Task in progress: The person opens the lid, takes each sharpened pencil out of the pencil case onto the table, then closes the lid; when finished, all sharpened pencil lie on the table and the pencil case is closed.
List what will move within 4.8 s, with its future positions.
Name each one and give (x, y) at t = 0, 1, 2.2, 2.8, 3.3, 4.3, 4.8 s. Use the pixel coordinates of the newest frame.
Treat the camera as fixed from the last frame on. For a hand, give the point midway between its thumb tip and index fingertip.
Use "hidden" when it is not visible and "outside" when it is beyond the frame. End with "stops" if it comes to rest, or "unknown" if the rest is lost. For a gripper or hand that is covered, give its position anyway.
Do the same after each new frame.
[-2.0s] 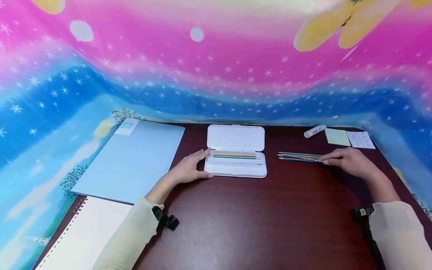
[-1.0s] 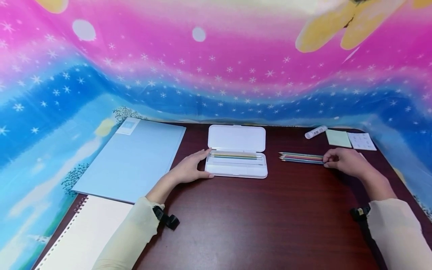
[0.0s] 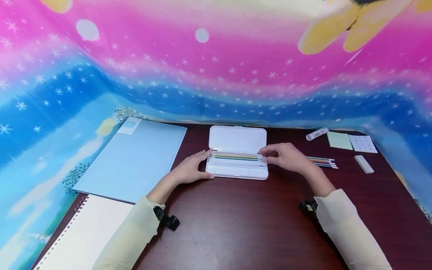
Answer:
dark teal pencil: (237, 158) (237, 163) (266, 156) (286, 155) (299, 158) (313, 168) (312, 166)
right hand: (258, 157) (245, 164) (276, 155) (297, 156) (308, 158) (322, 169) (320, 168)

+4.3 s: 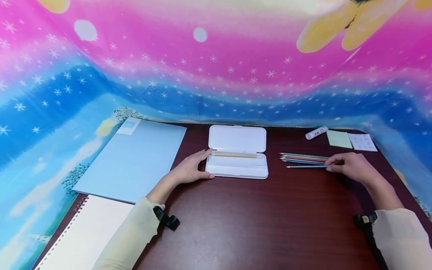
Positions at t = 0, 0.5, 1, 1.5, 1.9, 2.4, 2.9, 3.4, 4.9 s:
light green pencil: (236, 154) (236, 154) (236, 154) (236, 154) (236, 154) (237, 155) (238, 158) (257, 153) (311, 165)
right hand: (321, 167) (320, 167) (315, 163) (280, 149) (247, 160) (243, 166) (247, 161) (262, 154) (319, 165)

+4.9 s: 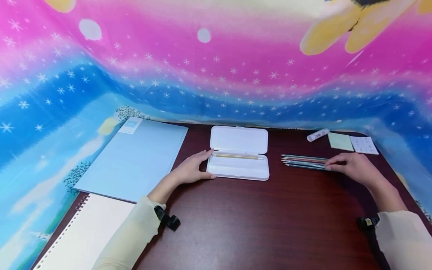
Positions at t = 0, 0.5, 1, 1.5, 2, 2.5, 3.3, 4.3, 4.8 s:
yellow pencil: (238, 157) (238, 157) (238, 157) (238, 157) (238, 157) (238, 157) (239, 164) (270, 156) (298, 162)
right hand: (320, 167) (322, 171) (310, 164) (277, 156) (248, 158) (242, 161) (239, 167) (277, 157) (303, 162)

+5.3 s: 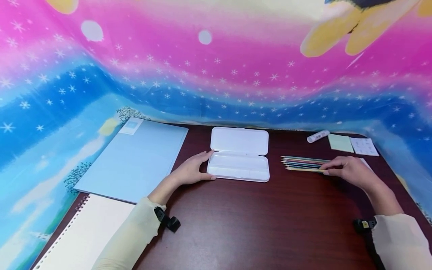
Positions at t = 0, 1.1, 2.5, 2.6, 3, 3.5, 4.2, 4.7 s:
white pencil case: (239, 155) (239, 155) (239, 155) (239, 155) (240, 155) (240, 161) (236, 172) (231, 175)
right hand: (316, 170) (316, 173) (269, 140) (266, 140) (264, 142) (264, 152) (248, 165) (235, 181)

